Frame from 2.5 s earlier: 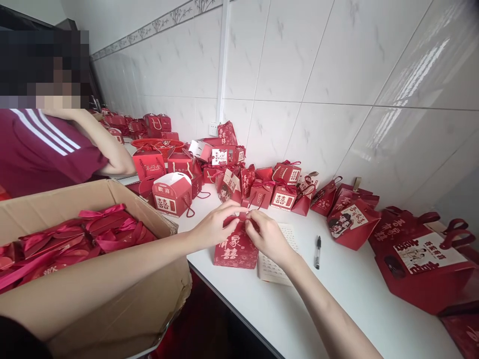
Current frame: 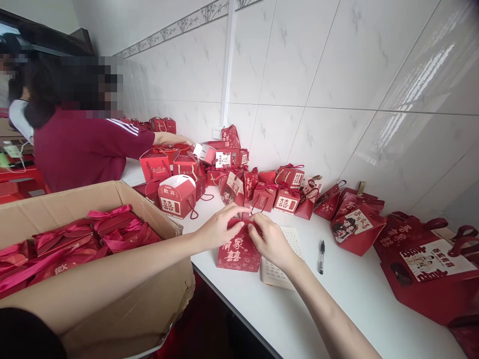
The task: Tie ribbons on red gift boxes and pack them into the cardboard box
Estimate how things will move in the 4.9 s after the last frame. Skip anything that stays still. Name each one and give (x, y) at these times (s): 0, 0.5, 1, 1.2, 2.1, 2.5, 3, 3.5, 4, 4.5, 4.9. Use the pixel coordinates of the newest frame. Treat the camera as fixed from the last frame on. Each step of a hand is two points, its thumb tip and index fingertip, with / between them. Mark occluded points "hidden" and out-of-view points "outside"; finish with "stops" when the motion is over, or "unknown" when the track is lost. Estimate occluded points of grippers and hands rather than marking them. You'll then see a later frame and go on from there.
left hand: (240, 222)/(251, 213) (239, 223)/(244, 206) (239, 224)/(239, 225) (239, 223)/(239, 225) (240, 224)/(241, 226) (240, 225)/(241, 227) (240, 224)/(242, 226) (240, 223)/(242, 224) (241, 224)/(244, 223) (242, 222)/(243, 225) (241, 221)/(239, 219)

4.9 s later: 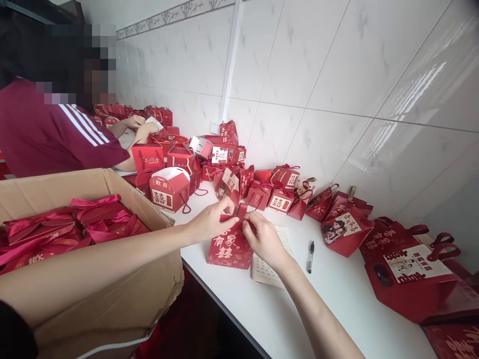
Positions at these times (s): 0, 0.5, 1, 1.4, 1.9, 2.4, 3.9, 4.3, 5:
left hand: (235, 216)/(233, 214) (233, 217)/(246, 211) (234, 216)/(246, 210) (232, 217)/(246, 210) (233, 217)/(247, 210) (233, 218)/(247, 210) (235, 218)/(248, 210) (234, 218)/(247, 210) (236, 218)/(241, 217)

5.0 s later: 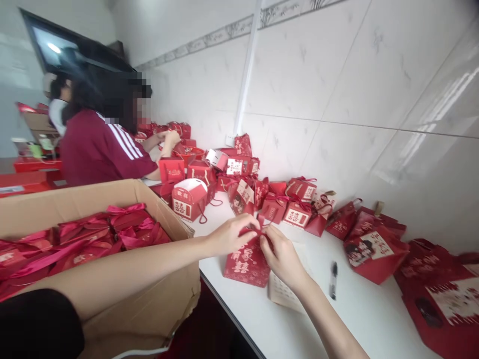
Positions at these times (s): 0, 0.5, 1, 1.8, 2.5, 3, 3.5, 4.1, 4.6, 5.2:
red floral tapered gift box with gold characters: (249, 260) (248, 264) (245, 260) (251, 259) (252, 259) (252, 259) (252, 258) (269, 240) (294, 220) (288, 223)
left hand: (254, 233)/(259, 232) (254, 240)/(258, 240) (254, 241)/(256, 240) (253, 232)/(258, 233) (251, 233)/(264, 231) (253, 232)/(265, 228) (252, 233)/(265, 226) (256, 234)/(252, 197) (264, 258)/(265, 212) (257, 237)/(251, 201)
right hand: (264, 236)/(262, 243) (260, 239)/(259, 247) (257, 241)/(260, 246) (261, 234)/(260, 242) (264, 236)/(261, 242) (263, 235)/(259, 241) (262, 237)/(260, 242) (290, 219)/(283, 222) (342, 211)/(333, 216) (325, 214)/(319, 211)

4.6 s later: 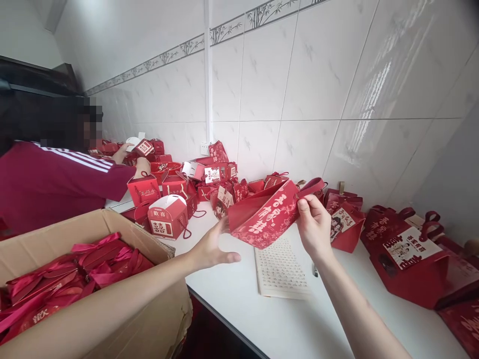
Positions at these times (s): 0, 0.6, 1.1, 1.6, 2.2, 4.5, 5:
red floral tapered gift box with gold characters: (266, 215) (262, 220) (252, 227) (251, 231) (262, 231) hidden hidden
left hand: (243, 258)/(241, 214) (236, 240)/(224, 207) (234, 231)/(233, 215) (236, 232)/(230, 223) (232, 230)/(243, 225) unknown
right hand: (301, 199)/(297, 205) (288, 205)/(285, 203) (267, 219)/(268, 221) (258, 237)/(259, 234) (286, 209)/(294, 210) unknown

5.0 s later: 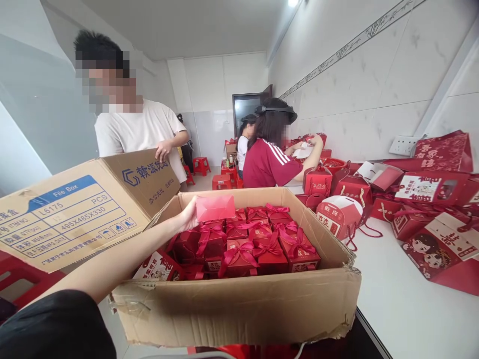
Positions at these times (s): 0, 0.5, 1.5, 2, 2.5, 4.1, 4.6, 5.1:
red floral tapered gift box with gold characters: (215, 207) (270, 182) hidden hidden hidden hidden hidden hidden
red gift box with ribbon bow and rope handles: outside outside outside outside outside (319, 214) (269, 194) outside
left hand: (204, 200)/(203, 206) (266, 197)/(266, 186) outside outside unknown

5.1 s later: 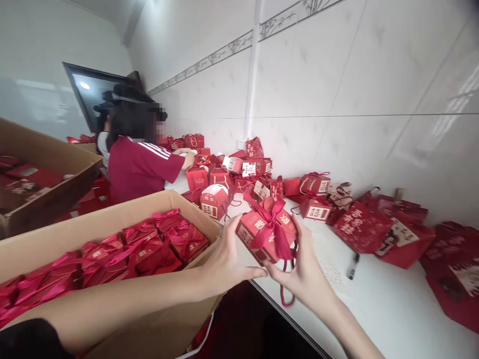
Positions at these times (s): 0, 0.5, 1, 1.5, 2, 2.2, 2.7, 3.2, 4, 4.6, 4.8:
red gift box with ribbon bow and rope handles: (267, 232) (285, 256) (279, 258) (278, 260) (277, 263) (276, 260) (276, 264) (278, 269) (280, 273) stops
right hand: (268, 260)/(293, 212) (313, 246)/(306, 242) (297, 251)/(304, 262) (296, 248)/(302, 260) (292, 247)/(296, 247) (260, 273)/(257, 255) (283, 280)/(278, 276) (258, 294)/(253, 292) (291, 290)/(282, 287) (277, 292)/(275, 285) (274, 288)/(266, 286)

